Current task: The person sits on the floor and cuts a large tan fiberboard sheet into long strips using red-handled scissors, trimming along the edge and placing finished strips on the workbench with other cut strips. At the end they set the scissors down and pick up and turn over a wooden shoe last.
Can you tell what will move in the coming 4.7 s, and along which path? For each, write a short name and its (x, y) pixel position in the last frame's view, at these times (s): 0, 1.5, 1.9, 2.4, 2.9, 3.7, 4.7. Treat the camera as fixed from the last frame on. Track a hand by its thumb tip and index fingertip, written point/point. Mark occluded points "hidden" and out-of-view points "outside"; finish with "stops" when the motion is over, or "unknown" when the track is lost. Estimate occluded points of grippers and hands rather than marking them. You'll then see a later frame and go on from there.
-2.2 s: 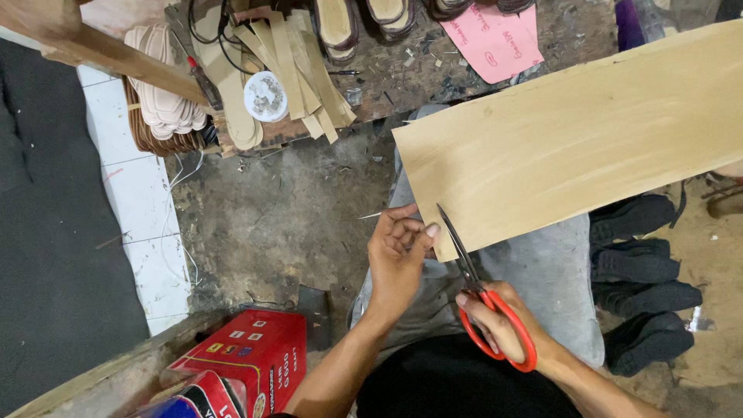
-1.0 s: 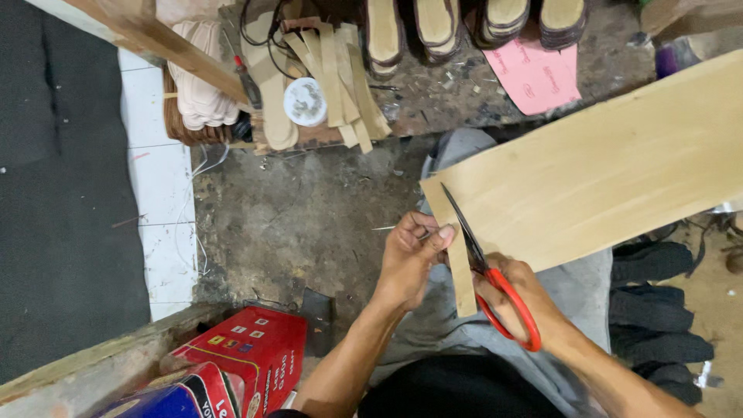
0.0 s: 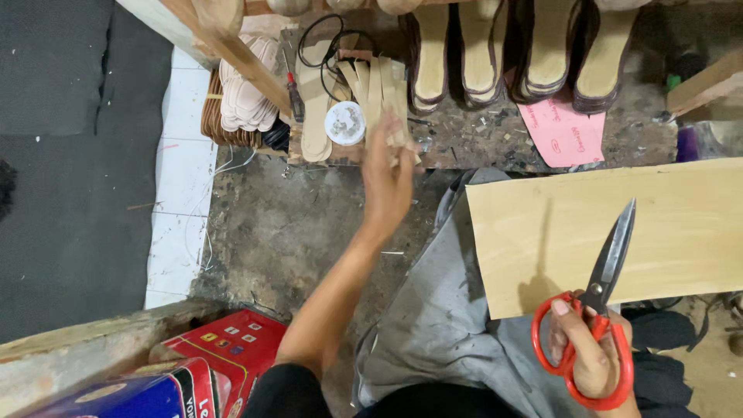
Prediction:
tan fiberboard strip: hidden hidden hidden (467, 283) (413, 182) hidden hidden
left hand: (406, 150)/(390, 112) (474, 293)/(467, 261) (466, 246)/(454, 242) (468, 272)/(457, 270) (406, 177)/(406, 165) (486, 275)/(477, 233) (479, 286)/(464, 248)
right hand: (561, 308)/(564, 326) (474, 329)/(467, 338) (483, 351)/(484, 359) (480, 319)/(480, 329) (484, 296)/(491, 321) (527, 391)/(542, 399) (475, 324)/(473, 343)

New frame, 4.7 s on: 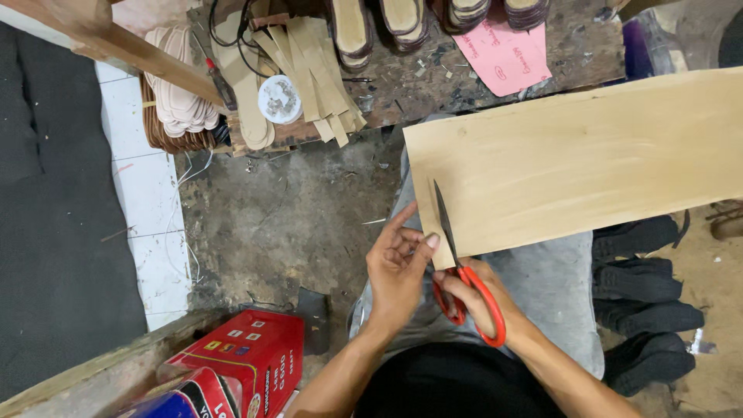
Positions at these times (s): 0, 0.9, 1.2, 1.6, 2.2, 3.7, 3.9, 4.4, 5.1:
tan fiberboard strip: hidden (426, 251) (424, 255) (317, 105) (295, 65) stops
left hand: (435, 238)/(415, 203) (416, 235)/(411, 235) (415, 237)/(408, 238) (305, 94)/(304, 90) (393, 181)/(389, 153) (424, 241)/(407, 206) (410, 199)/(406, 199) (409, 225)/(401, 229) (406, 228)/(396, 220)
right hand: (442, 277)/(445, 294) (450, 274)/(431, 268) (433, 264)/(425, 277) (464, 248)/(474, 271) (527, 241)/(531, 267) (442, 283)/(445, 299) (444, 297)/(458, 318) (462, 313)/(477, 330) (428, 254)/(421, 265)

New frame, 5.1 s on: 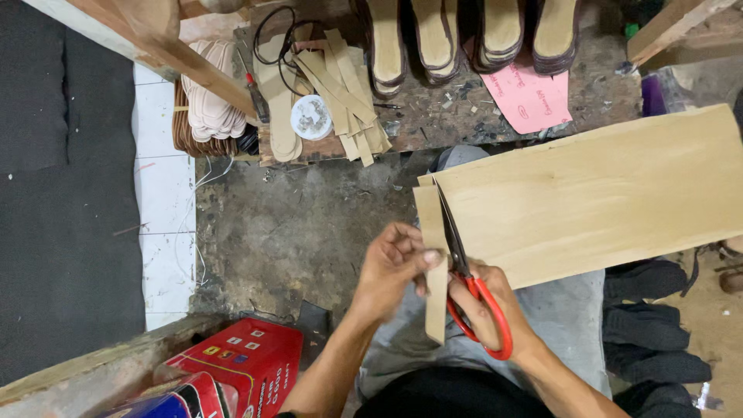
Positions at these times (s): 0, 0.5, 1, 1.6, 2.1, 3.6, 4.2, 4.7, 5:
tan fiberboard strip: (434, 262) (327, 61) hidden hidden hidden hidden hidden hidden hidden
tan fiberboard strip: hidden hidden hidden hidden hidden (427, 233) (349, 76) hidden hidden
left hand: (429, 250)/(420, 241) (333, 75)/(317, 42) (383, 148)/(375, 128) (459, 253)/(440, 212) (448, 258)/(431, 222) (417, 228)/(416, 221) (373, 139)/(361, 113) (429, 237)/(416, 200) (441, 250)/(426, 214)
right hand: (449, 277)/(441, 287) (520, 264)/(523, 284) (555, 287)/(558, 304) (487, 359)/(490, 365) (459, 322)/(469, 347) (458, 275)/(460, 292) (536, 261)/(539, 288) (496, 375)/(504, 376) (464, 347)/(467, 355)

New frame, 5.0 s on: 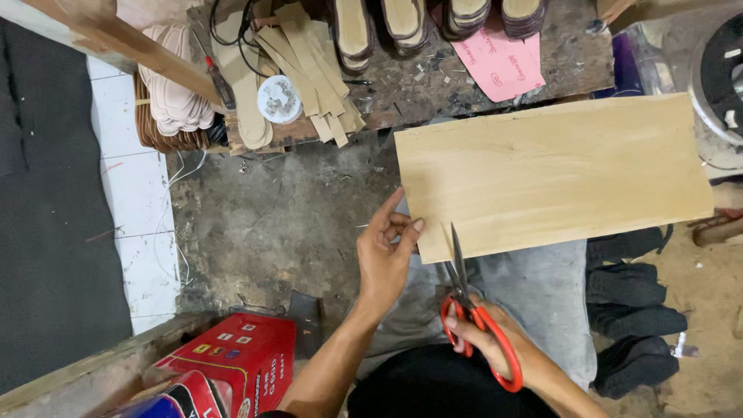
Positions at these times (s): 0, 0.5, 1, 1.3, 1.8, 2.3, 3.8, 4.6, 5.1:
tan fiberboard strip: hidden hidden hidden (439, 243) (431, 255) (316, 106) hidden hidden hidden
left hand: (420, 225)/(403, 190) (418, 230)/(398, 197) (404, 211)/(400, 201) (427, 232)/(415, 230) (425, 244)/(417, 242) (307, 108)/(306, 96) (416, 213)/(402, 178) (421, 228)/(401, 186) (431, 244)/(412, 203)
right hand: (450, 320)/(454, 328) (437, 297)/(448, 321) (433, 283)/(442, 301) (463, 283)/(472, 301) (439, 268)/(430, 280) (466, 259)/(472, 275) (481, 342)/(492, 350) (438, 289)/(451, 315) (437, 274)/(443, 296)

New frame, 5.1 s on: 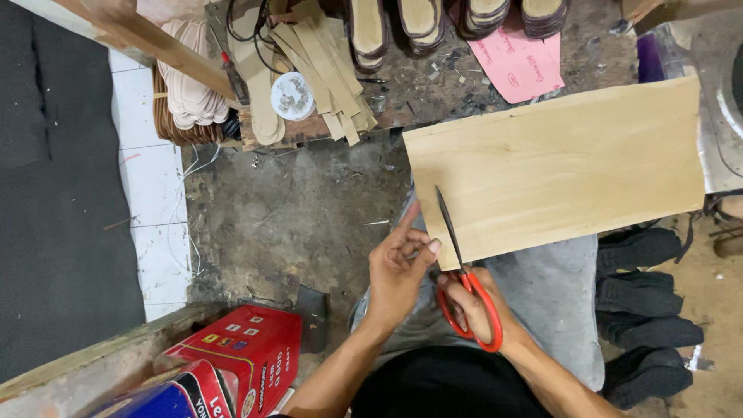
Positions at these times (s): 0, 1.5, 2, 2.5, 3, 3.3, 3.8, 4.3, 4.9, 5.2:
tan fiberboard strip: hidden hidden hidden hidden hidden hidden hidden (442, 253) (453, 283) (370, 175)
left hand: (438, 248)/(420, 205) (322, 120)/(323, 97) (418, 204)/(401, 165) (411, 205)/(400, 167) (424, 225)/(412, 187) (422, 226)/(410, 190) (422, 242)/(418, 208) (434, 236)/(422, 230) (447, 245)/(434, 242) (357, 151)/(354, 138)
right hand: (444, 278)/(449, 300) (507, 234)/(511, 258) (535, 231)/(536, 250) (478, 341)/(486, 344) (445, 301)/(452, 317) (445, 298)/(456, 323) (445, 285)/(450, 303) (469, 291)/(473, 298) (465, 282)/(460, 284) (494, 251)/(499, 276)

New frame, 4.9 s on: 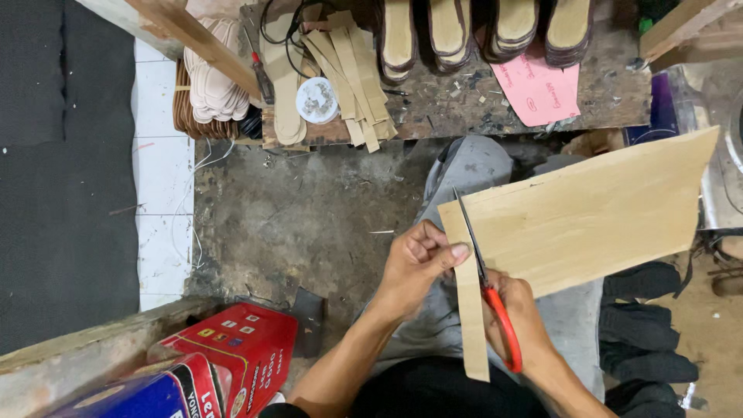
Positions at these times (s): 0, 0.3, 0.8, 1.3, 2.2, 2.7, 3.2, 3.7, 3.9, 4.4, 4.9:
tan fiberboard strip: (467, 290) (391, 180) hidden hidden hidden hidden hidden hidden hidden hidden hidden
tan fiberboard strip: hidden hidden hidden hidden hidden hidden hidden (469, 263) (467, 262) (398, 184) (364, 60)
left hand: (463, 253)/(450, 249) (382, 156)/(378, 143) (411, 171)/(395, 133) (495, 279)/(473, 232) (447, 219)/(427, 173) (449, 231)/(433, 189) (442, 216)/(434, 204) (459, 246)/(448, 239) (460, 246)/(450, 239) (392, 187)/(398, 180) (358, 82)/(332, 39)
right hand: (477, 291)/(472, 293) (509, 262)/(512, 287) (550, 252)/(554, 268) (541, 267)/(545, 289) (462, 319)/(467, 326) (459, 297)/(467, 319) (456, 295)/(463, 308) (482, 290)/(469, 287) (474, 282)/(463, 283) (502, 267)/(505, 286) (534, 247)/(539, 266)

